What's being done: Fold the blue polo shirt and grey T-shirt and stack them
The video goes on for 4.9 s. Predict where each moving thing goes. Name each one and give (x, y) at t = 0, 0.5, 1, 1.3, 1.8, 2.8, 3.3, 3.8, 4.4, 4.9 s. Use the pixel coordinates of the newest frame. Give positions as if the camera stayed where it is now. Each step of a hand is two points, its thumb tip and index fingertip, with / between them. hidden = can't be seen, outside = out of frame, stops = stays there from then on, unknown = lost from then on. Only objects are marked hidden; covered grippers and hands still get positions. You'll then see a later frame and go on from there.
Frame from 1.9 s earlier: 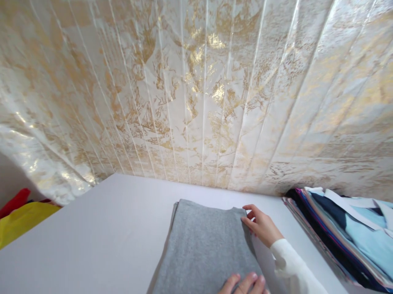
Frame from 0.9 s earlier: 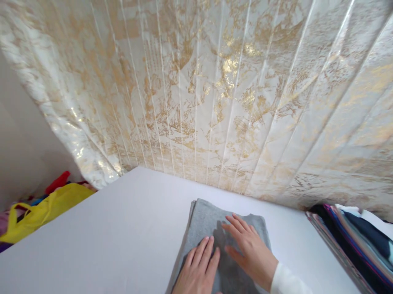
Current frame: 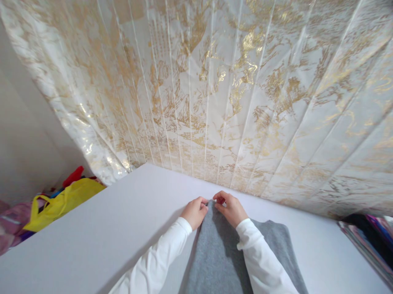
grey T-shirt: (239, 257) (240, 257) (240, 257) (240, 257) (240, 257) (241, 261) (248, 272) (241, 259) stops
left hand: (210, 205)/(209, 204) (214, 203)/(213, 205) (213, 203)/(211, 207) (210, 203)/(207, 204) (206, 213)/(208, 197) (209, 279)/(214, 243) (235, 291)/(228, 244) outside outside outside
right hand: (218, 206)/(214, 201) (222, 208)/(216, 201) (220, 203)/(214, 196) (216, 204)/(212, 196) (211, 203)/(208, 198) (209, 204)/(207, 201) (308, 226)/(300, 223) (281, 226)/(292, 241) (290, 230)/(283, 222) (289, 227)/(282, 226)

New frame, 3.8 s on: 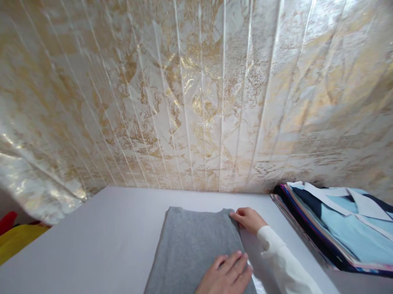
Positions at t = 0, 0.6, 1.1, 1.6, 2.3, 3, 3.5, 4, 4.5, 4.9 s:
left hand: (248, 286)/(250, 268) (256, 293)/(252, 274) (253, 276)/(249, 275) (247, 269)/(256, 266) (246, 265)/(238, 232) (243, 247)/(240, 227) (245, 249)/(240, 226) (253, 274)/(248, 242) (190, 275)/(190, 242) (189, 232)/(182, 213)
right hand: (231, 212)/(238, 221) (233, 213)/(232, 208) (231, 211)/(231, 212) (238, 210)/(236, 206) (234, 216)/(232, 210) outside unknown

